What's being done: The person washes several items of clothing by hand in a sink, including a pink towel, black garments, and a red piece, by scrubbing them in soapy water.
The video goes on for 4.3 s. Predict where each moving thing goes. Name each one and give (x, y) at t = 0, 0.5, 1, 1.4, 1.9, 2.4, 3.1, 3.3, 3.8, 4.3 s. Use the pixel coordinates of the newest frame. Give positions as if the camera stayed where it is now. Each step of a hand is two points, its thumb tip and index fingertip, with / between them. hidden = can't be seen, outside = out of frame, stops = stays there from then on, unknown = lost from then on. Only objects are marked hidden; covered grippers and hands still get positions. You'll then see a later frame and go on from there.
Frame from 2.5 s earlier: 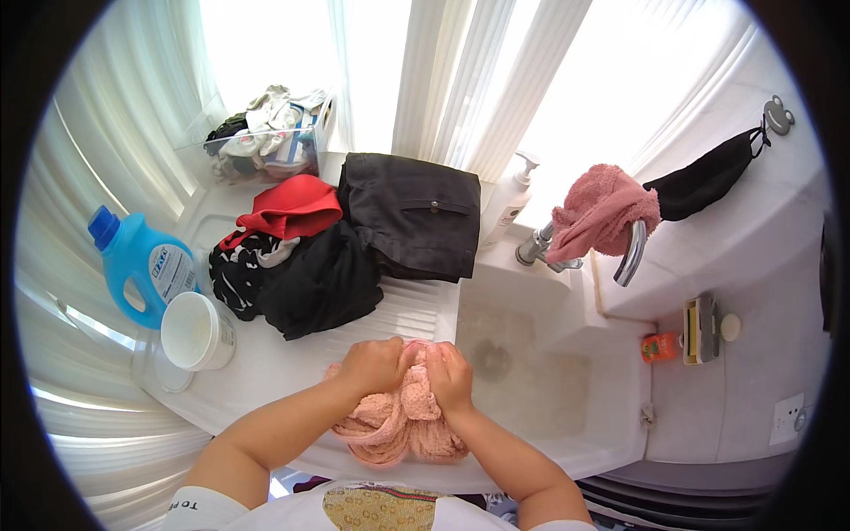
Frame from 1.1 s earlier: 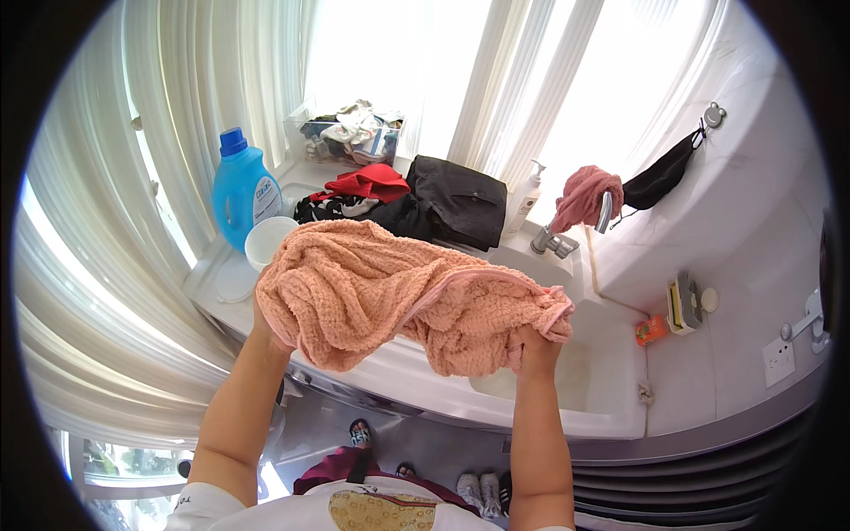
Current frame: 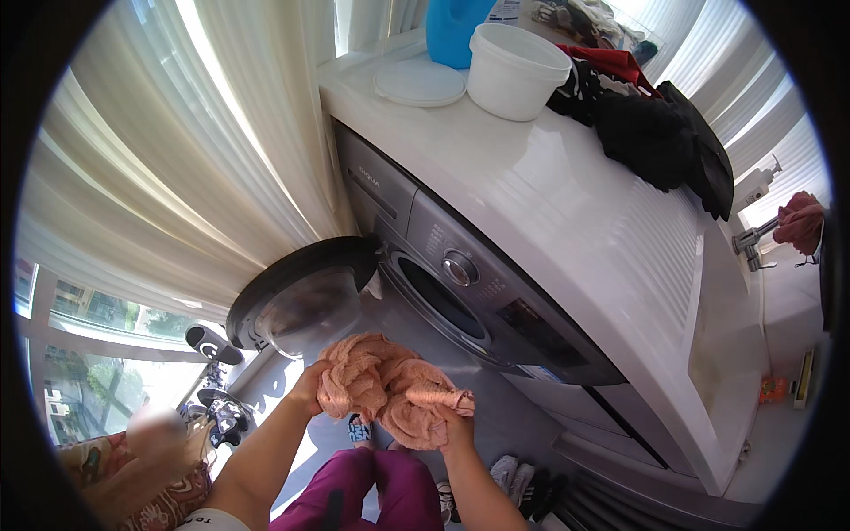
peach waffle towel: (392, 388) (452, 289) hidden hidden hidden hidden hidden hidden hidden hidden
plain black garment: (647, 137) (647, 137) (647, 137) (647, 137) (656, 144) (703, 298) (675, 354) (665, 360) (699, 351) (717, 353)
left hand: (336, 362)/(353, 360) (428, 272)/(432, 255) (447, 326)/(455, 315) (632, 218)/(615, 201) (631, 179)/(635, 130) (691, 336)/(725, 297) (679, 328)/(676, 289) (664, 366)/(662, 330) (679, 311)/(676, 306) (695, 290)/(702, 298)
right hand: (435, 405)/(451, 388) (486, 299)/(484, 293) (451, 338)/(465, 315) (624, 256)/(625, 232) (687, 209)/(668, 217) (722, 316)/(712, 321) (672, 371)/(685, 347) (648, 375)/(663, 352) (723, 368)/(720, 369) (729, 406)/(729, 405)

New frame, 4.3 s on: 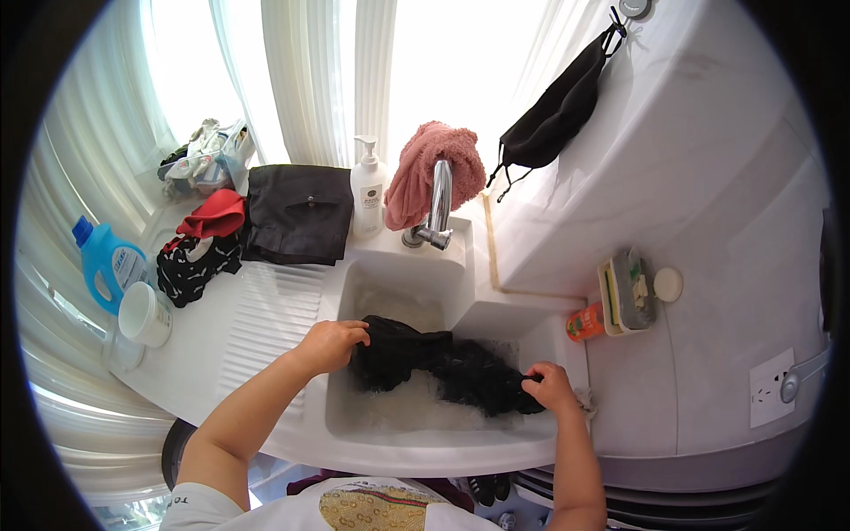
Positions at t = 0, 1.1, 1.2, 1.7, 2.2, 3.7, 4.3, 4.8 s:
plain black garment: (438, 362) (449, 349) (450, 346) (434, 362) (447, 360) (432, 365) (425, 368) (426, 371)
left hand: (348, 344)/(363, 343) (362, 309)/(388, 287) (364, 293)/(378, 259) (391, 355)/(395, 316) (390, 390)/(406, 344) (396, 363)/(384, 336) (389, 374)/(389, 361) (381, 357)/(365, 346)
right hand: (521, 381)/(528, 375) (508, 335)/(540, 335) (517, 326)/(554, 326) (417, 379)/(427, 339) (408, 389)/(413, 350) (394, 390)/(407, 344) (417, 346)/(408, 324) (453, 374)/(454, 366)

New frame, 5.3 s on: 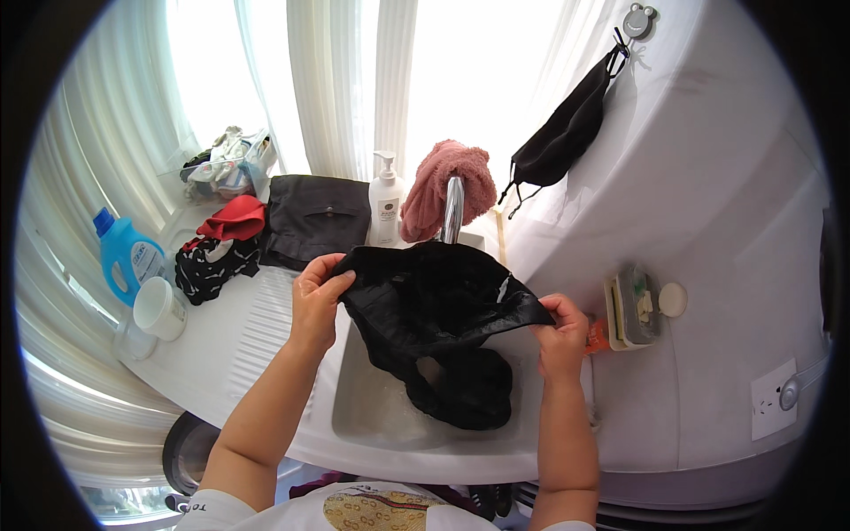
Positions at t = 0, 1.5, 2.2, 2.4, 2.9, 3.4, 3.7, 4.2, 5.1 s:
plain black garment: (438, 325) (427, 360) (424, 385) (425, 374) (422, 380) (431, 348) (428, 337) (421, 376) (425, 364)
left hand: (354, 275)/(353, 261) (368, 304)/(373, 300) (402, 353)/(399, 329) (403, 390)/(406, 358) (395, 376)/(401, 364) (383, 278)/(393, 264) (391, 284)/(397, 256) (396, 407)/(414, 349) (416, 313)/(407, 295)
right hand: (524, 319)/(531, 309) (485, 328)/(479, 329) (428, 363)/(435, 343) (403, 412)/(414, 360) (412, 390)/(414, 363) (480, 298)/(480, 285) (497, 281)/(500, 257) (403, 408)/(417, 348) (461, 321)/(467, 310)

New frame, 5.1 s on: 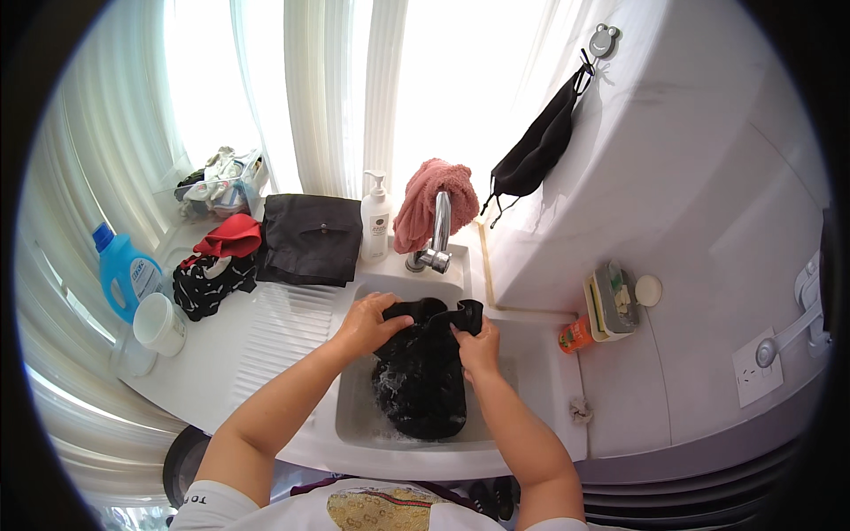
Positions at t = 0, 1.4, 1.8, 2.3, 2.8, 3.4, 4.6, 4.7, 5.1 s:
plain black garment: (421, 368) (409, 389) (413, 362) (419, 344) (406, 369) (405, 372) (405, 382) stops
left hand: (411, 320)/(401, 304) (394, 384)/(404, 354) (409, 336)/(409, 302) (385, 305)/(395, 284) (380, 403)/(395, 365) (392, 380)/(403, 353) (396, 393)/(402, 353) (397, 389)/(401, 351) (393, 383)/(394, 350)
right hand: (452, 327)/(457, 316) (402, 398)/(417, 362) (455, 354)/(454, 334) (495, 320)/(483, 291) (396, 408)/(410, 362) (400, 396)/(431, 345) (398, 396)/(402, 358) (397, 391)/(403, 355) (405, 392)/(413, 351)

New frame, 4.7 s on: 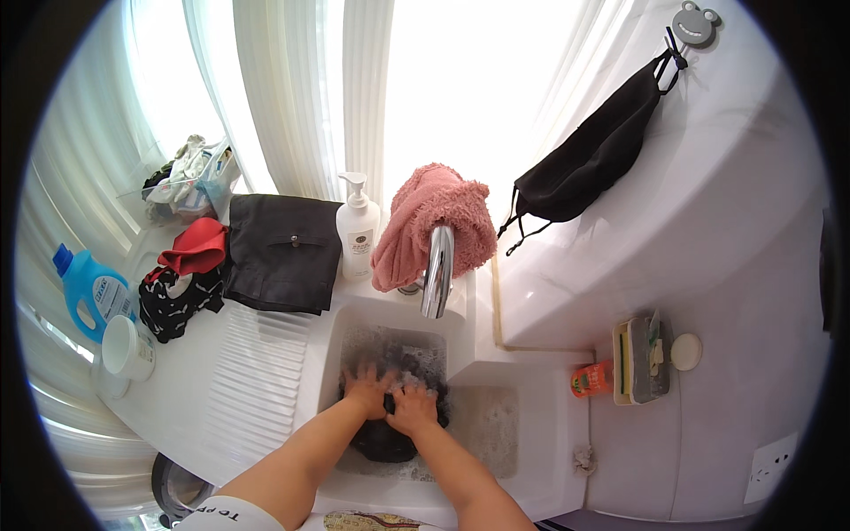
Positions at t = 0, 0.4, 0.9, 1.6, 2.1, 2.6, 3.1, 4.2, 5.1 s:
plain black garment: (394, 409) (391, 409) (405, 426) (402, 408) (397, 402) (400, 423) (399, 356) (408, 424) (390, 418)
left hand: (386, 412)/(392, 369) (382, 407)/(384, 370) (427, 410)/(426, 350) (386, 414)/(393, 372) (385, 431)/(394, 385) (396, 408)/(398, 387) (373, 388)/(383, 340) (384, 427)/(347, 374) (406, 407)/(393, 389)
right hand: (385, 417)/(394, 375) (394, 416)/(406, 371) (446, 400)/(459, 364) (416, 418)/(430, 372) (403, 437)/(406, 385) (420, 423)/(432, 376) (388, 376)/(405, 355) (411, 410)/(413, 373) (422, 443)/(422, 395)

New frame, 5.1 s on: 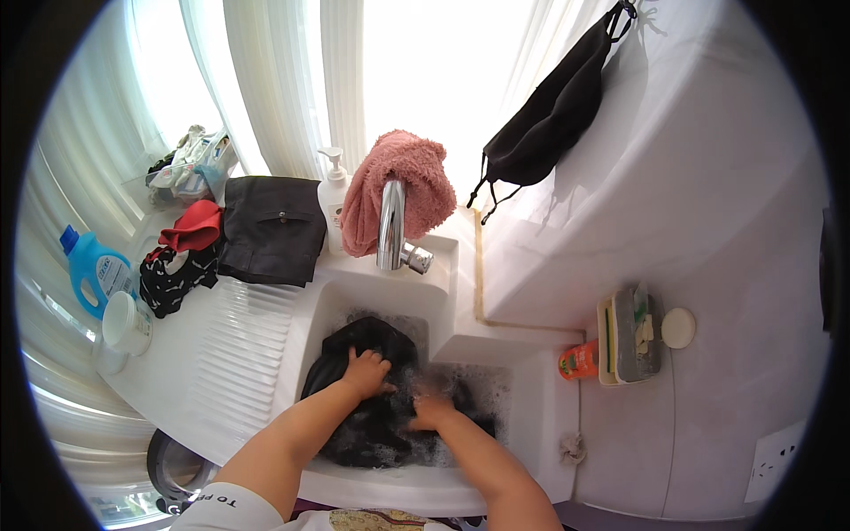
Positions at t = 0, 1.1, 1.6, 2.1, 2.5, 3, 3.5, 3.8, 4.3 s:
left hand: (394, 387)/(382, 369) (370, 374)/(359, 327) (387, 372)/(383, 349) (381, 362)/(373, 355) (363, 383)/(350, 352) (367, 378)/(373, 355) (368, 380)/(372, 347) (372, 368)/(378, 346) (334, 354)/(354, 351)
right hand: (410, 425)/(411, 376) (407, 392)/(415, 357) (388, 388)/(395, 362) (430, 396)/(439, 371) (433, 393)/(437, 376) (433, 341)/(436, 316) (381, 385)/(377, 353) (388, 377)/(382, 348) (403, 386)/(404, 363)

